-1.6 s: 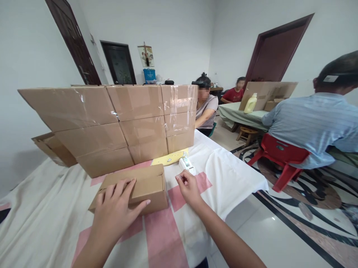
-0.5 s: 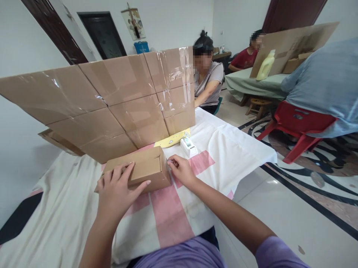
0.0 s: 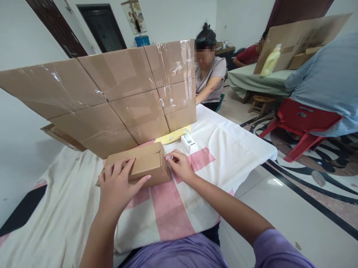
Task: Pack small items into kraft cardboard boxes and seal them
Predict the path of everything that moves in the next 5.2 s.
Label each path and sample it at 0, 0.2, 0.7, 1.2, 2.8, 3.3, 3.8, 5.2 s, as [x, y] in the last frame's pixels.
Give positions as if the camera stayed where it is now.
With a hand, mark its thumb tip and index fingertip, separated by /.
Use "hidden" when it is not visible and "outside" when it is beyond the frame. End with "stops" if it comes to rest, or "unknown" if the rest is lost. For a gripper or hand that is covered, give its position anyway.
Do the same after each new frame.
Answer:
kraft cardboard box: [138, 167] [138, 168] [137, 168] [136, 168] [141, 168] [140, 167] [138, 167] [152, 167]
right hand: [166, 158]/[166, 160] [166, 160]/[165, 162] [167, 171]/[159, 167] [170, 168]/[161, 165] unknown

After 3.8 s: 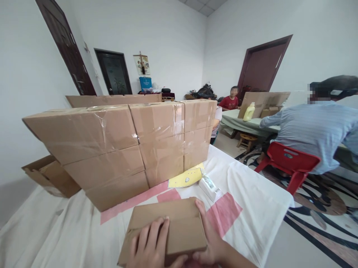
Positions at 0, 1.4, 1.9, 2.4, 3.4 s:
kraft cardboard box: [165, 230] [177, 225] [201, 180] [216, 150] hidden
kraft cardboard box: [51, 178] [51, 178] [51, 178] [51, 178] [64, 170]
right hand: outside/[194, 203] [202, 226]/[198, 201] unknown

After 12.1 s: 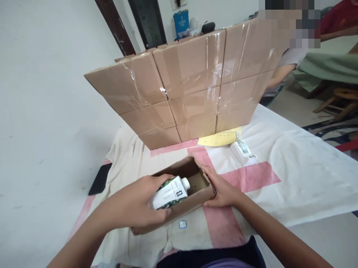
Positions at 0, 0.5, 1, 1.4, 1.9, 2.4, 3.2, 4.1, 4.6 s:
kraft cardboard box: [175, 195] [172, 195] [177, 209] [178, 208] [179, 207] [176, 200] [168, 204] [171, 209] [170, 209]
white and green drink carton: [169, 194] [169, 192] [184, 196] [185, 197] [189, 197] [178, 199] [178, 199] hidden hidden
left hand: [168, 210]/[179, 186] [175, 197]/[169, 189] [169, 196]/[174, 200] [174, 195]/[176, 201] [179, 199]/[181, 201] [142, 202]/[154, 192] [138, 256]/[154, 215] [141, 214]/[135, 196] [146, 216]/[139, 202]

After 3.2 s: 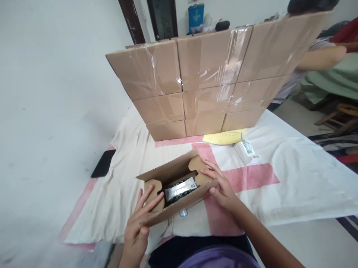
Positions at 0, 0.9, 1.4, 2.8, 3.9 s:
left hand: [149, 232]/[162, 199] [150, 197]/[144, 181] [156, 199]/[151, 185] [183, 209]/[178, 187] [181, 209]/[177, 188]
right hand: [210, 190]/[200, 172] [211, 195]/[211, 178] [210, 197]/[204, 182] [249, 152]/[254, 155] [252, 157]/[256, 159]

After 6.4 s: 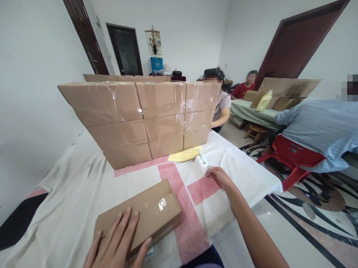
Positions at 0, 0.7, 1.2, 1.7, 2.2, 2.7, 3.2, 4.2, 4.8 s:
kraft cardboard box: hidden hidden hidden [142, 217] [143, 214] [147, 213] [141, 219] [146, 208] [147, 210]
strip of clear tape: hidden hidden [208, 172] [212, 180] [191, 187] [178, 196] [164, 211] [154, 199] [158, 197]
right hand: [208, 171]/[208, 173] [207, 170]/[209, 173] [210, 174]/[211, 174] [211, 177]/[213, 182] [189, 185]/[194, 194] [176, 200]/[180, 197] [170, 213]/[169, 177] [164, 192]/[157, 187] [165, 194]/[158, 181]

